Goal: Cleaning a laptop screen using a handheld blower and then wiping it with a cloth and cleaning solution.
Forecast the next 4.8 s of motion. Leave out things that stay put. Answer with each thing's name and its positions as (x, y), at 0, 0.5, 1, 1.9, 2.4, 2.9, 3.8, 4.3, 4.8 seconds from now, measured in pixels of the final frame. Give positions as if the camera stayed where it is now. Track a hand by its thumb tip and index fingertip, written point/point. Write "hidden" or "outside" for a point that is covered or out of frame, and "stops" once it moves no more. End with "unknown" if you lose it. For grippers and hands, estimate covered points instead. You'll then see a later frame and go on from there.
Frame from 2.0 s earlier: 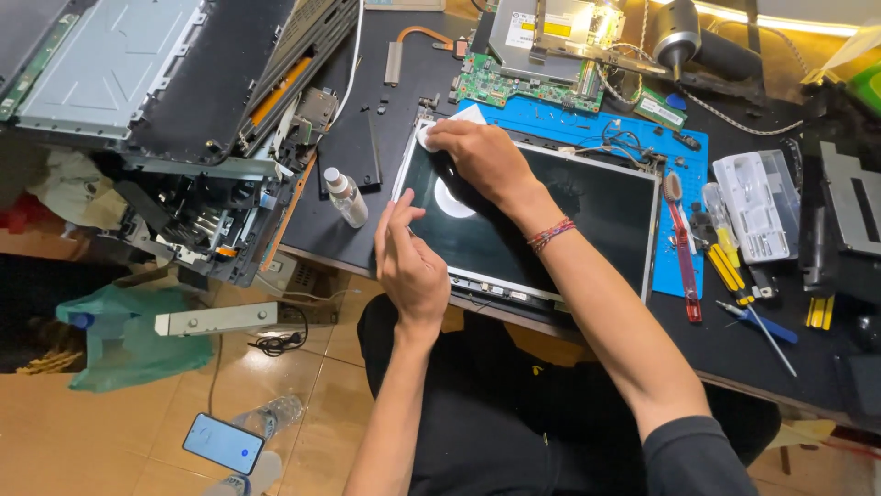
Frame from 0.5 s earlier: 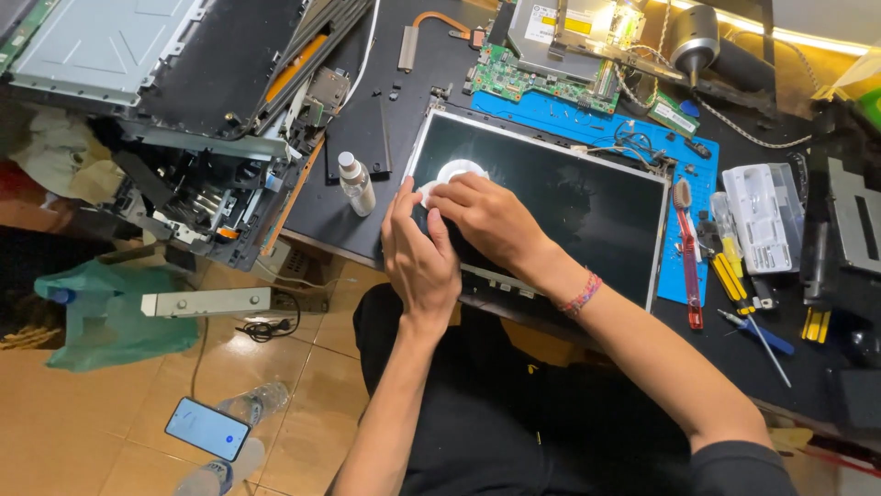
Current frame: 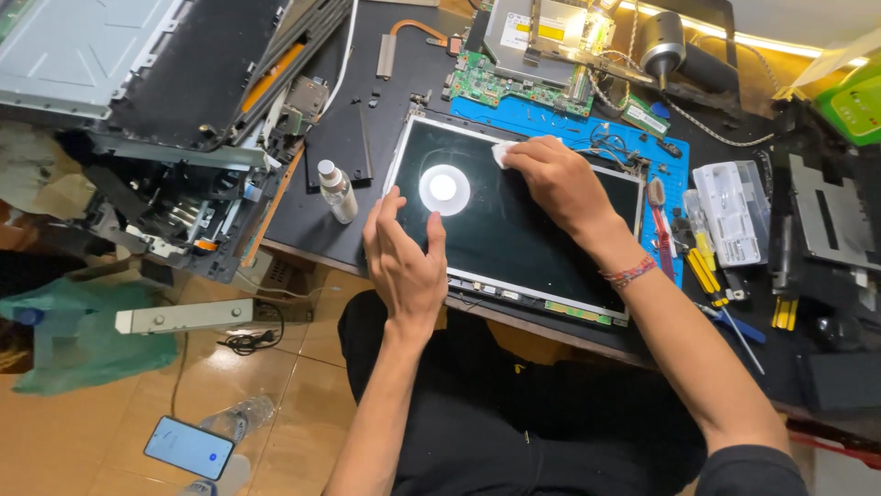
small white cleaning cloth: (505, 153) (501, 159) (576, 163) (469, 224) (500, 184) (523, 202) (509, 208) (499, 220) (464, 260)
left hand: (433, 215)/(402, 198) (442, 216)/(423, 204) (441, 214)/(429, 210) (421, 219)/(417, 206) stops
right hand: (520, 157)/(508, 165) (483, 175)/(472, 181) (569, 174)/(551, 181) (462, 246)/(446, 247) (481, 204)/(468, 207) (526, 184)/(521, 166) (523, 214)/(510, 220) (506, 229)/(494, 236) (473, 266)/(471, 272)

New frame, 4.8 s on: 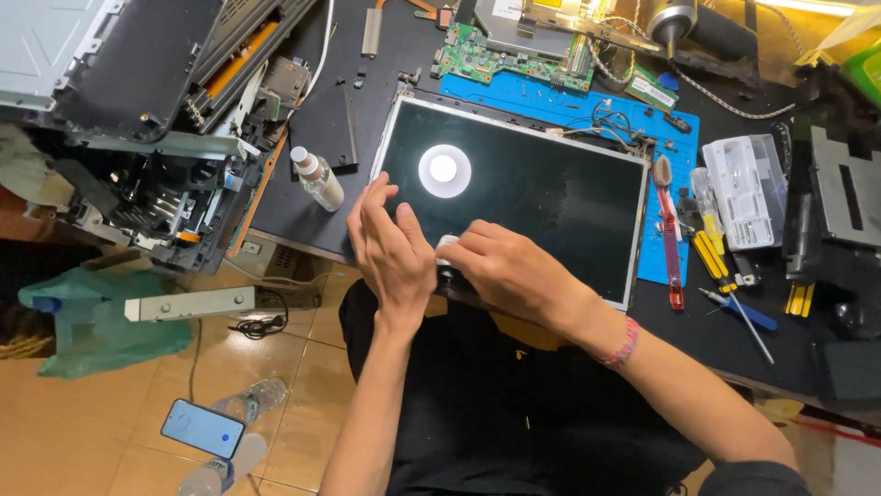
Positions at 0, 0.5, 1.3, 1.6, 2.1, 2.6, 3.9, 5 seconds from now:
small white cleaning cloth: (447, 248) (507, 264) (551, 275) (499, 258) (557, 282) (564, 269) (567, 160) (580, 203)
left hand: (400, 206)/(396, 192) (402, 208)/(396, 194) (406, 206)/(403, 194) (407, 208)/(408, 199) (416, 212)/(414, 205) (517, 238)/(535, 235) (533, 213)/(540, 196) (532, 216)/(540, 199)
right hand: (457, 254)/(456, 261) (516, 269)/(521, 269) (563, 277)/(559, 277) (504, 262)/(505, 265) (567, 291)/(560, 294) (577, 286)/(565, 274) (580, 162)/(579, 164) (596, 207)/(586, 207)

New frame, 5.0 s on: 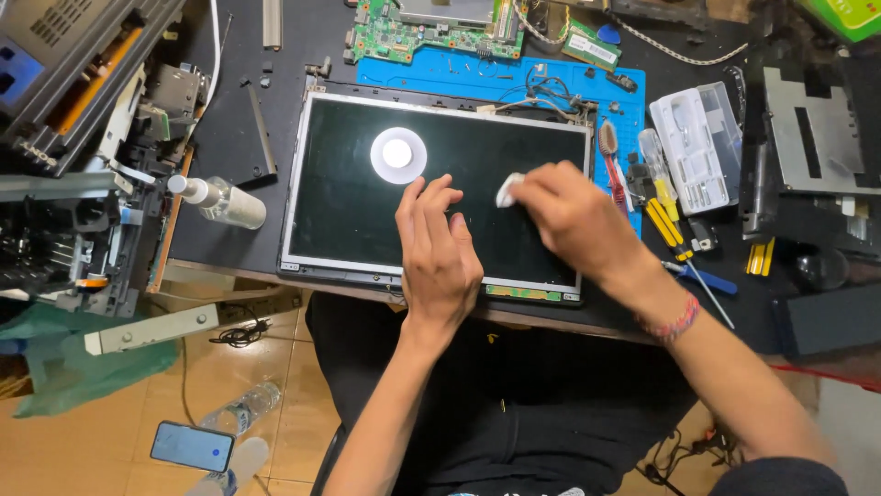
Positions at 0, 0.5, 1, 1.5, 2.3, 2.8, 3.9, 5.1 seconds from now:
small white cleaning cloth: (509, 190) (515, 265) (532, 231) (525, 247) (515, 275) (481, 252) (426, 256) (500, 272)
left hand: (452, 215)/(458, 196) (451, 216)/(463, 194) (449, 213)/(456, 195) (443, 229)/(434, 206) (465, 233)/(453, 210) (439, 244)/(441, 215) (388, 252)/(411, 226) (380, 254)/(400, 234)
right hand: (526, 194)/(516, 194) (532, 269)/(518, 271) (550, 236)/(535, 238) (465, 267)/(464, 278) (528, 287)/(522, 297) (500, 261)/(483, 263) (443, 268)/(433, 275) (508, 282)/(506, 287)

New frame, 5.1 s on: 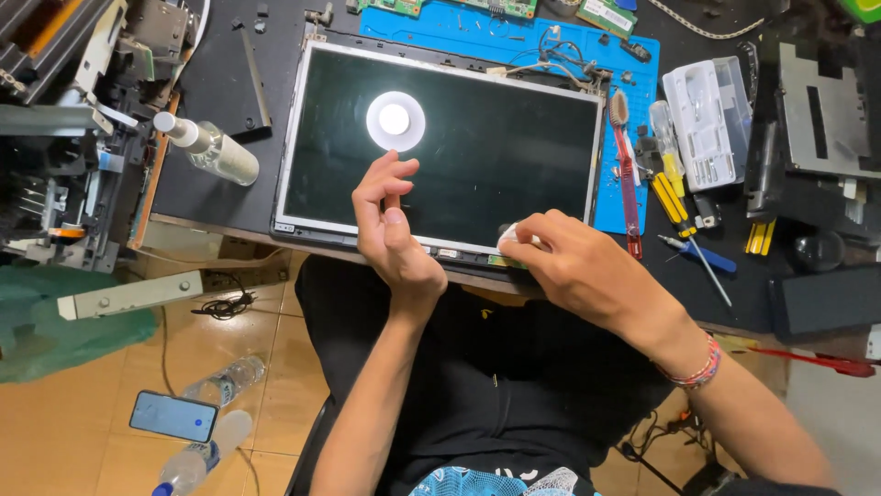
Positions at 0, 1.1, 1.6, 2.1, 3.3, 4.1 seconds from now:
small white cleaning cloth: (511, 240) (387, 59) (561, 88) (593, 179) (600, 228) (610, 124)
left hand: (391, 211)/(410, 193) (395, 201)/(415, 192) (465, 192)/(463, 185) (477, 185)/(478, 177) (483, 191)/(477, 183) (482, 192)/(479, 182)
right hand: (518, 250)/(516, 256) (404, 60)/(397, 73) (576, 99)/(567, 103) (604, 192)/(590, 194) (617, 234)/(597, 235) (609, 137)/(605, 123)

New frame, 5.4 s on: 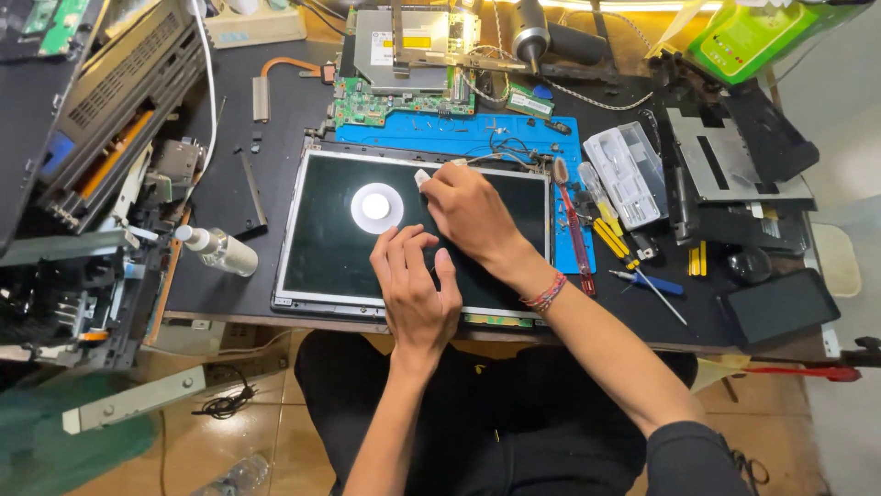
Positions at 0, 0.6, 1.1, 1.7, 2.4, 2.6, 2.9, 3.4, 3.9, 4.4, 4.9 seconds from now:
small white cleaning cloth: (423, 179) (544, 182) (486, 180) (536, 176) (540, 215) (533, 182) (523, 302) (492, 170) (464, 298) (436, 211) (450, 176)
left hand: (438, 249)/(434, 245) (437, 252)/(433, 245) (439, 252)/(435, 248) (439, 255)/(435, 252) (442, 256)/(438, 254) (440, 258)/(438, 253) (427, 258)/(425, 252) (407, 271)/(412, 255) (400, 267)/(395, 249) (394, 270)/(394, 251) (341, 248)/(351, 240)
right hand: (431, 195)/(427, 193) (549, 193)/(544, 190) (502, 179)/(491, 186) (547, 180)/(541, 182) (555, 223)/(549, 223) (545, 192)/(538, 192) (541, 306)/(530, 310) (506, 173)/(497, 176) (486, 302)/(470, 299) (455, 213)/(446, 217) (465, 188)/(458, 173)

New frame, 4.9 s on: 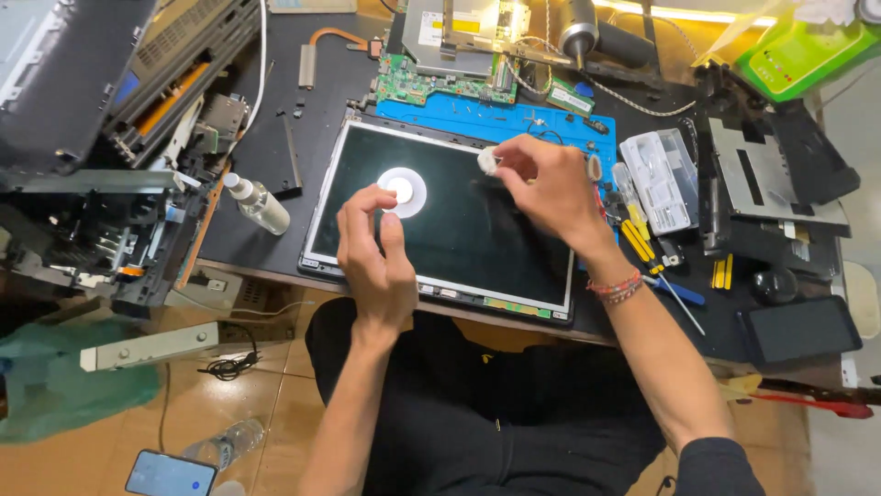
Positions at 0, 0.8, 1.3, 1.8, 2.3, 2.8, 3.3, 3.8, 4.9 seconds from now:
small white cleaning cloth: (489, 161) (454, 143) (370, 266) (344, 253) (362, 136) (313, 186) (307, 266) (345, 174) (283, 259)
left hand: (383, 212)/(392, 206) (311, 217)/(326, 214) (279, 230)/(300, 220) (255, 243)/(277, 231) (266, 251)/(276, 242) (253, 251)/(272, 240) (245, 267)/(252, 254) (252, 267)/(248, 252) (219, 274)/(230, 258)
right hand: (501, 174)/(497, 158) (466, 154)/(461, 141) (386, 271)/(374, 262) (359, 256)/(343, 245) (375, 144)/(363, 128) (329, 202)/(306, 171) (329, 270)/(308, 254) (360, 182)/(343, 158) (311, 260)/(266, 226)

